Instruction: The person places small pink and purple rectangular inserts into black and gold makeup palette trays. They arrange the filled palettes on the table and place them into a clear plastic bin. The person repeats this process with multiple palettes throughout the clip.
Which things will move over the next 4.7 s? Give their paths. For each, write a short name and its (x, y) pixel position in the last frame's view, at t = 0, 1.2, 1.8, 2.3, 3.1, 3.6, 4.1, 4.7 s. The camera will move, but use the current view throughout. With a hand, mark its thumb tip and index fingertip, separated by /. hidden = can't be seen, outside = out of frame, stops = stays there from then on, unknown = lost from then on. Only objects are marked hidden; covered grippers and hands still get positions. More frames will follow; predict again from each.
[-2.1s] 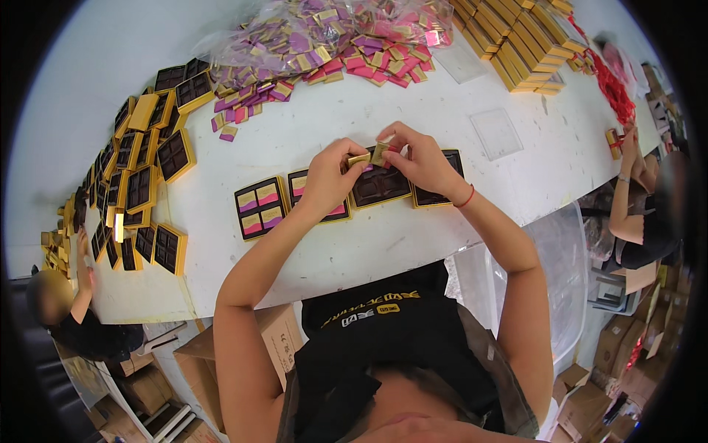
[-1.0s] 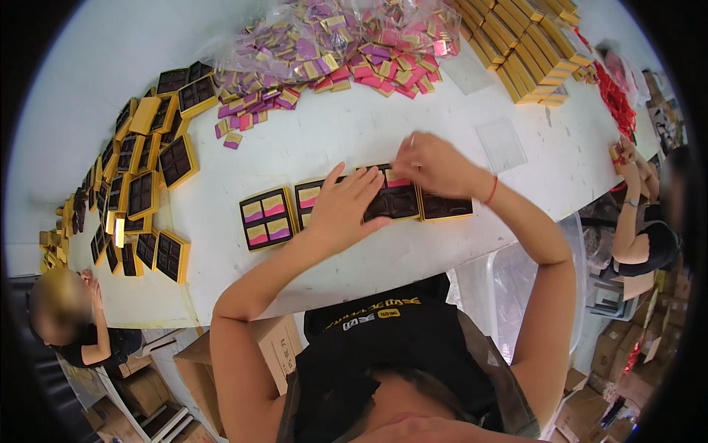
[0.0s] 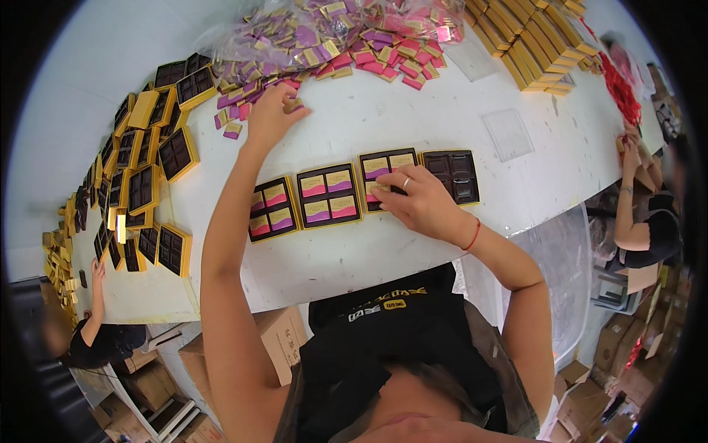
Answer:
purple and gold insert: (292, 104) (403, 194) stops
pink and gold insert: hidden hidden (294, 89) (331, 98) (427, 164) (432, 167) (434, 175) (434, 175)
pink and gold insert: hidden hidden (423, 60) (433, 107) (458, 166) (455, 192) (462, 198) (462, 198)
left hand: (309, 111)/(294, 96) (396, 222)/(409, 191) (294, 92)/(287, 81) (323, 97)/(324, 95) (428, 163)/(427, 155) (433, 212)/(435, 164) (324, 109)/(310, 87) (334, 107)/(341, 88)
right hand: (387, 206)/(377, 194) (448, 173)/(443, 164) (413, 85)/(421, 70) (438, 114)/(434, 102) (466, 166)/(458, 156) (462, 201)/(460, 183) (458, 132)/(460, 116) (439, 80)/(441, 73)

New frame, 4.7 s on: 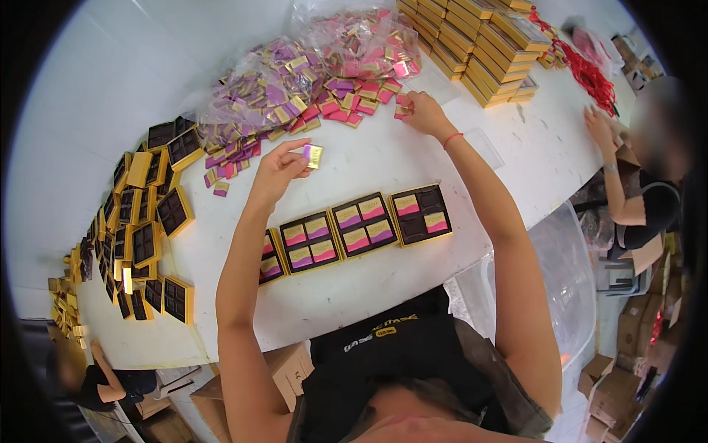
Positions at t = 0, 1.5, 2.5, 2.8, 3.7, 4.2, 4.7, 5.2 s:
black and gold palette tray: (363, 224) (363, 224) (363, 224) (363, 224) (360, 228) (380, 220) (370, 221) (372, 229)
black and gold palette tray: (420, 214) (421, 219) (420, 219) (420, 219) (425, 218) (442, 210) (435, 212) (429, 213)
clear square plastic lid: (482, 153) (482, 153) (482, 158) (480, 142) (425, 219) (442, 210) (434, 212) (428, 214)
clear square plastic lid: (436, 85) (436, 85) (414, 115) (408, 139) (358, 226) (379, 219) (370, 221) (373, 228)
purple and gold insert: (312, 156) (415, 233) (412, 233) (412, 233) hidden hidden hidden hidden
pink and gold insert: (403, 106) (429, 206) (429, 205) (429, 205) hidden hidden hidden hidden
left hand: (305, 160)/(310, 141) (409, 256)/(414, 232) (410, 96)/(410, 93) (416, 156)/(407, 112) (358, 256)/(366, 203) (368, 264)/(389, 205) (366, 262)/(364, 195) (361, 263)/(365, 194)
right hand: (404, 115)/(405, 107) (435, 232)/(433, 202) (478, 162)/(480, 152) (479, 127)/(486, 134) (440, 247)/(408, 214) (448, 242)/(430, 201) (441, 246)/(422, 206) (438, 242)/(413, 208)

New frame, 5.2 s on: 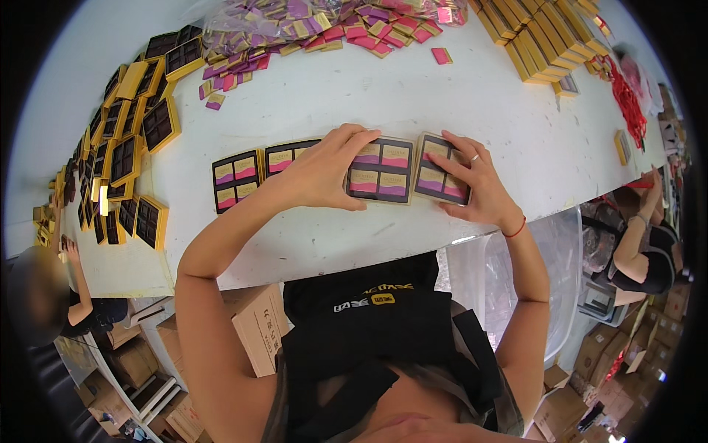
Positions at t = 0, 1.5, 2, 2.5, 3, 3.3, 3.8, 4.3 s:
black and gold palette tray: (381, 169) (397, 161) stops
black and gold palette tray: (445, 169) (404, 154) stops
clear square plastic lid: (445, 169) (404, 153) stops
clear square plastic lid: hidden hidden hidden hidden (194, 177) (225, 178) (247, 178) (251, 175)
clear square plastic lid: hidden hidden hidden (525, 276) (314, 204) (298, 171) stops
left hand: (358, 206)/(379, 129) (514, 94)/(528, 82) (516, 247)/(537, 240) (477, 285)/(515, 231) (186, 207)/(187, 186) (254, 212)/(239, 181) (262, 211)/(250, 144) (261, 207)/(262, 145)
right hand: (447, 204)/(430, 159) (495, 268)/(524, 263) (465, 281)/(475, 264) (534, 283)/(529, 281) (343, 205)/(336, 166) (312, 147)/(297, 128) (314, 203)/(275, 145) (317, 204)/(285, 138)

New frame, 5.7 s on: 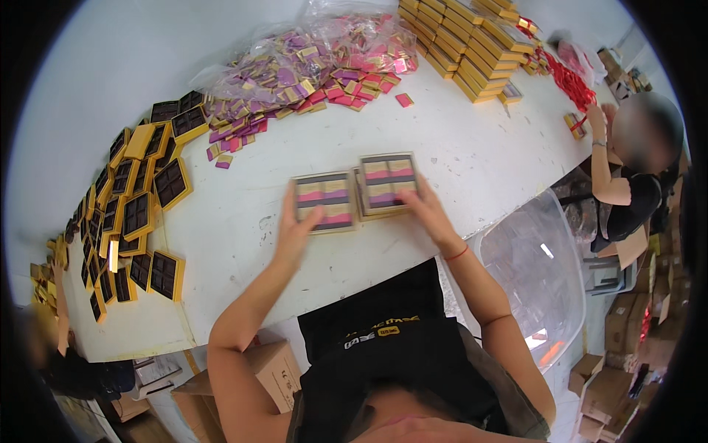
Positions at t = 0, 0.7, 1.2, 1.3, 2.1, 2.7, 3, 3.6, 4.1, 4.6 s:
black and gold palette tray: (326, 210) (368, 206) (435, 191) (489, 181) (511, 89) hidden hidden hidden hidden hidden
black and gold palette tray: (325, 203) (367, 197) (434, 186) (488, 177) (512, 81) hidden hidden hidden hidden hidden
black and gold palette tray: (383, 195) (368, 187) (438, 180) (494, 171) (518, 73) hidden hidden hidden hidden hidden
black and gold palette tray: (388, 182) (369, 173) (443, 172) (499, 164) (520, 62) hidden hidden hidden hidden hidden
black and gold palette tray: (166, 275) (166, 275) (166, 275) (166, 275) (166, 275) (166, 275) (166, 275) (188, 260) (265, 227) (353, 167)
black and gold palette tray: (171, 184) (171, 184) (171, 184) (171, 184) (171, 184) (171, 184) (171, 184) (182, 188) (336, 185) (362, 176)
clear square plastic lid: (388, 181) (369, 172) (443, 171) (500, 164) (521, 61) hidden hidden hidden hidden hidden
left hand: (321, 207)/(297, 180) (309, 191)/(331, 176) (394, 169)/(411, 163) (458, 154)/(465, 155) (518, 127)/(507, 125) (188, 256)/(175, 250) (197, 276)/(184, 268) (230, 262)/(196, 240) (302, 248)/(274, 208) (173, 205)/(141, 195)
right hand: (399, 192)/(406, 163) (391, 177)/(389, 146) (452, 186)/(446, 170) (507, 178)/(495, 168) (528, 70)/(517, 69) (525, 77)/(514, 71) (449, 98)/(461, 80) (203, 198)/(194, 194) (371, 201)/(354, 194) (408, 176)/(402, 160)

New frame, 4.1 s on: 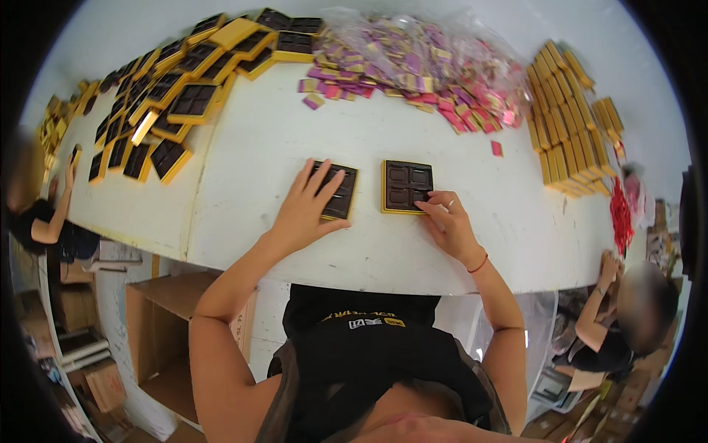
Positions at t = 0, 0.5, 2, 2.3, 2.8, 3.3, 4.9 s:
black and gold palette tray: (332, 190) (431, 192) stops
black and gold palette tray: (407, 187) (431, 193) (476, 203) (467, 198) stops
black and gold palette tray: (194, 102) (196, 98) (379, 190) stops
black and gold palette tray: (169, 158) (169, 158) (248, 165) (326, 168) (321, 190) stops
pink and gold insert: hidden hidden hidden hidden hidden (433, 102) (363, 205)
pink and gold insert: hidden hidden hidden hidden hidden (455, 121) (386, 182)
left hand: (344, 224)/(342, 174) (234, 113)/(208, 85) (269, 187)/(256, 186) (327, 204)/(326, 159) (370, 177)/(380, 131) (425, 105)/(430, 99) (361, 227)/(364, 202)
right hand: (428, 218)/(419, 205) (469, 215)/(472, 200) (465, 232)/(486, 184) (453, 235)/(476, 180) (461, 160)/(472, 140) (445, 133)/(452, 120) (394, 193)/(390, 179)

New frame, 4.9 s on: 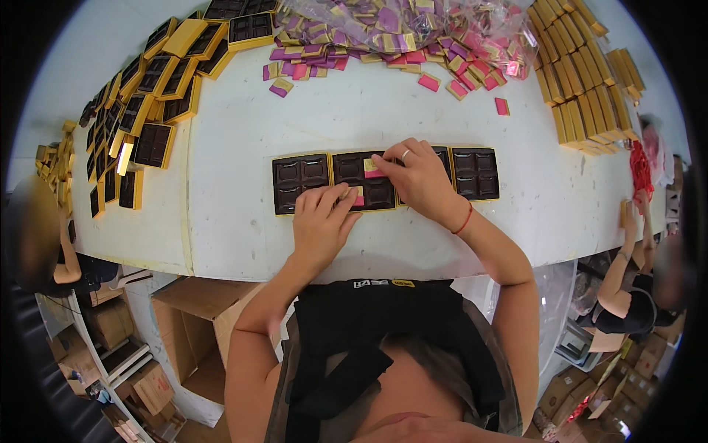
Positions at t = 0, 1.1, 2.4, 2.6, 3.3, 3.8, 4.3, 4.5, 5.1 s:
pink and gold insert: hidden (478, 122) (313, 173) stops
pink and gold insert: hidden (455, 67) (293, 202) (292, 201) hidden hidden (291, 201) stops
pink and gold insert: hidden hidden hidden hidden (439, 85) (412, 148) (412, 186) (415, 186) (407, 190)
pink and gold insert: hidden hidden hidden hidden (466, 81) (470, 94) (438, 157) (435, 157) (431, 166)
left hand: (356, 216)/(354, 192) (451, 75)/(446, 67) (300, 216)/(296, 190) (304, 214)/(297, 191) (445, 97)/(440, 83) (415, 152)/(419, 134) (414, 196)/(422, 170) (411, 207)/(422, 176) (400, 210)/(416, 188)
right hand: (387, 175)/(380, 161) (483, 124)/(473, 106) (330, 181)/(325, 168) (342, 180)/(330, 154) (460, 87)/(469, 83) (457, 103)/(466, 97) (443, 154)/(437, 149) (442, 153)/(436, 148) (426, 202)/(431, 168)

